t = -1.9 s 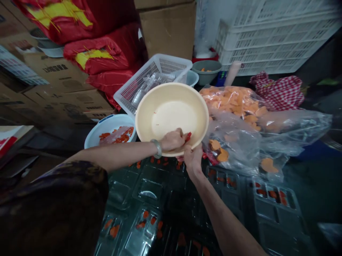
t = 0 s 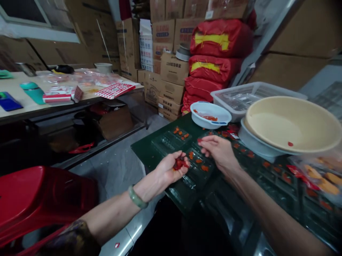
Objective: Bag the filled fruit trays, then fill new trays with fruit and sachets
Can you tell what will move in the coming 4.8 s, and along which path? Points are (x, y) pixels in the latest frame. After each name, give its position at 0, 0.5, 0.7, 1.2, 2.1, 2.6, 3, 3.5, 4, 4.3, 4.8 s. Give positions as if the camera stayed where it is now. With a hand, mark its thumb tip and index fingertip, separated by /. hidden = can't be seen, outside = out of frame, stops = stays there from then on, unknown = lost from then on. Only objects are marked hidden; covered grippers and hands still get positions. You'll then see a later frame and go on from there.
handful of small red fruit: (180, 164) (163, 149) (173, 159) (173, 166) (207, 164) (229, 178) (221, 169) (251, 194) (260, 217) (243, 224) outside
left hand: (183, 153)/(185, 155) (167, 144)/(165, 143) (177, 153)/(175, 151) (175, 157)/(177, 156) (206, 160)/(210, 157) (230, 170)/(235, 174) (221, 161)/(225, 163) (256, 182)/(249, 186) (266, 206)/(254, 205) (240, 208)/(245, 207) outside
right hand: (199, 142)/(201, 141) (173, 138)/(176, 142) (177, 157)/(178, 160) (197, 160)/(198, 161) (217, 133)/(216, 134) (230, 173)/(233, 177) (247, 144)/(245, 145) (265, 181)/(261, 179) (258, 205)/(250, 198) (247, 190)/(243, 185) outside

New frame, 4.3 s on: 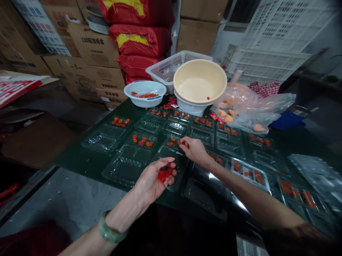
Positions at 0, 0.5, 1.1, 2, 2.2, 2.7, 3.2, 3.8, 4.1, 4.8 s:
handful of small red fruit: (165, 174) (191, 203) (197, 190) (208, 177) (211, 174) (231, 176) (235, 171) (270, 196) (297, 215) hidden
left hand: (170, 163)/(174, 160) (200, 177)/(202, 190) (207, 179)/(205, 180) (240, 193)/(242, 196) (220, 164)/(221, 162) (243, 160)/(240, 167) (238, 170)/(242, 163) (312, 212)/(306, 228) (301, 217)/(302, 220) (241, 166)/(239, 166)
right hand: (181, 146)/(179, 144) (194, 188)/(198, 193) (210, 172)/(209, 165) (234, 204)/(238, 211) (239, 136)/(239, 139) (241, 160)/(232, 166) (272, 134)/(268, 134) (284, 214)/(277, 216) (333, 231)/(332, 241) (291, 183)/(291, 184)

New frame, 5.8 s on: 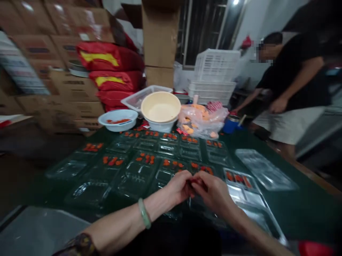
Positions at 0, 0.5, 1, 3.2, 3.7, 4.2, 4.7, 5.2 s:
cream plastic basin: (161, 107) (161, 107) (161, 106) (112, 107) stops
light blue plastic basin: (161, 126) (161, 126) (161, 126) (162, 109) (150, 118) (149, 117) (149, 116) (154, 116)
bunch of red sachets: hidden hidden hidden (158, 119) (164, 129) (165, 130) (160, 133) (153, 135)
left hand: (194, 179)/(192, 178) (141, 150)/(142, 148) (145, 98)/(146, 100) (120, 111)/(123, 113) (161, 129)/(161, 126) (161, 133)/(164, 135) (161, 134)/(166, 131) (149, 148)/(150, 140)
right hand: (195, 184)/(191, 185) (162, 166)/(162, 161) (177, 168)/(177, 169) (162, 124)/(164, 121) (156, 133)/(157, 130) (158, 132)/(158, 129) (160, 134)/(160, 130) (165, 133)/(165, 128)

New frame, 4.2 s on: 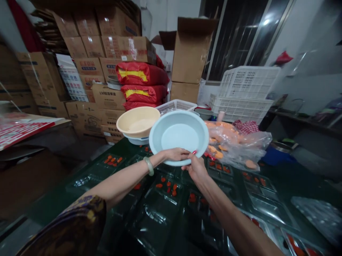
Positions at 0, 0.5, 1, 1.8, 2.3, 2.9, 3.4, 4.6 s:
light blue plastic basin: (179, 137) (179, 137) (185, 137) (191, 132) (186, 138) stops
bunch of red sachets: (193, 153) (188, 156) (181, 159) (163, 143) (161, 168) (136, 205) (142, 197) (154, 193)
red sachet: hidden hidden hidden hidden hidden (191, 158) hidden (165, 157)
left hand: (190, 158)/(192, 159) (191, 160)/(196, 155) (178, 180)/(179, 167) (167, 136)/(162, 134) (161, 162)/(159, 162) (138, 185)/(138, 190) (142, 185)/(142, 183) (154, 181)/(154, 180)
right hand: (187, 156)/(188, 154) (191, 160)/(191, 156) (196, 159)/(196, 153) (194, 147)/(194, 143) (160, 167)/(163, 170) (185, 157)/(185, 158) unknown

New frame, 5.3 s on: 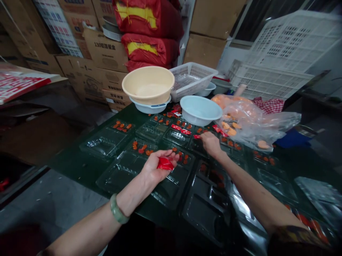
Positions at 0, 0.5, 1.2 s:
bunch of red sachets: (165, 164) (177, 164) (193, 165)
red sachet: hidden (191, 165) (211, 143)
right hand: (203, 138)/(200, 140) (192, 168)/(190, 171) (211, 137)/(218, 142)

